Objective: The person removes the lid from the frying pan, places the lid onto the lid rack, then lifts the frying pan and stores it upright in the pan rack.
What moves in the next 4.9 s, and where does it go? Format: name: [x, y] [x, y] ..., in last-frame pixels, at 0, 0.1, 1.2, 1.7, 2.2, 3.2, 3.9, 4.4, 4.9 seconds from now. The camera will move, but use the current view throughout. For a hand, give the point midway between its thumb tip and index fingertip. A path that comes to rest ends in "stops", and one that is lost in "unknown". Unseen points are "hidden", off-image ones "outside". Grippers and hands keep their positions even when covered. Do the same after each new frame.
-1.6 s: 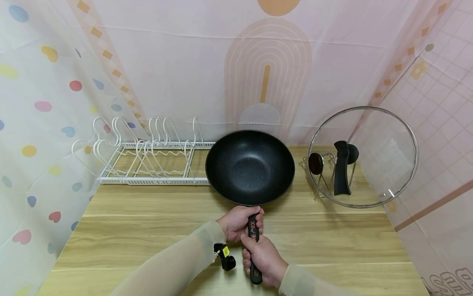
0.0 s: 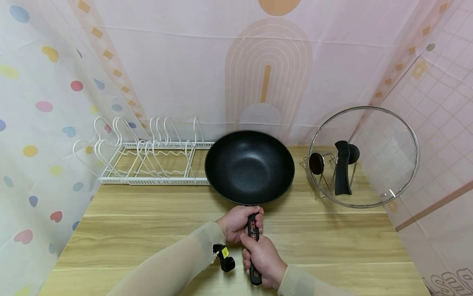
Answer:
black frying pan: [250, 169] [250, 169] [249, 167] [249, 166] [249, 165] [249, 162] [250, 160] [250, 157] [249, 155]
left hand: [249, 210] [249, 210] [249, 209] [249, 208] [249, 207] [250, 205] [250, 203] stops

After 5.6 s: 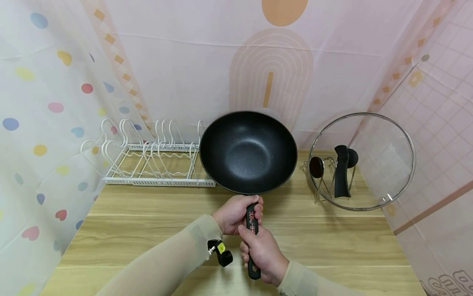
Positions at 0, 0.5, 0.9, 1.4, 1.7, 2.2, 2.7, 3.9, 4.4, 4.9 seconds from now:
black frying pan: [248, 155] [247, 152] [247, 150] [247, 149] [247, 147] [246, 145] [245, 144] [238, 141] [232, 140] [227, 140]
left hand: [249, 200] [249, 198] [248, 197] [248, 196] [248, 194] [247, 193] [246, 192] [240, 190] [236, 190] [232, 188]
right hand: [229, 228] [228, 227] [228, 226] [228, 225] [227, 224] [226, 223] [226, 223] [220, 224] [216, 223] [212, 223]

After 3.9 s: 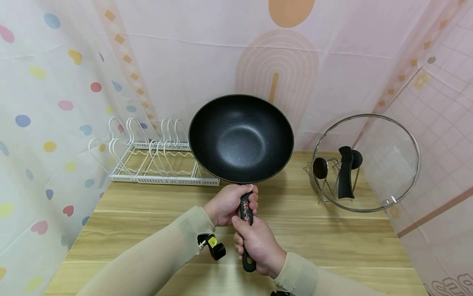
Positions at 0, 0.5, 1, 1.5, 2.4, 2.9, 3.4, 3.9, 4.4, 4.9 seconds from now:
black frying pan: [242, 141] [236, 140] [232, 139] [227, 137] [216, 135] [211, 135] [207, 135] [200, 135] [195, 134] [190, 132]
left hand: [244, 189] [240, 189] [236, 187] [232, 186] [225, 184] [220, 184] [216, 184] [211, 185] [205, 185] [201, 184]
right hand: [223, 222] [219, 221] [215, 221] [212, 220] [208, 218] [204, 221] [200, 225] [196, 229] [191, 230] [187, 226]

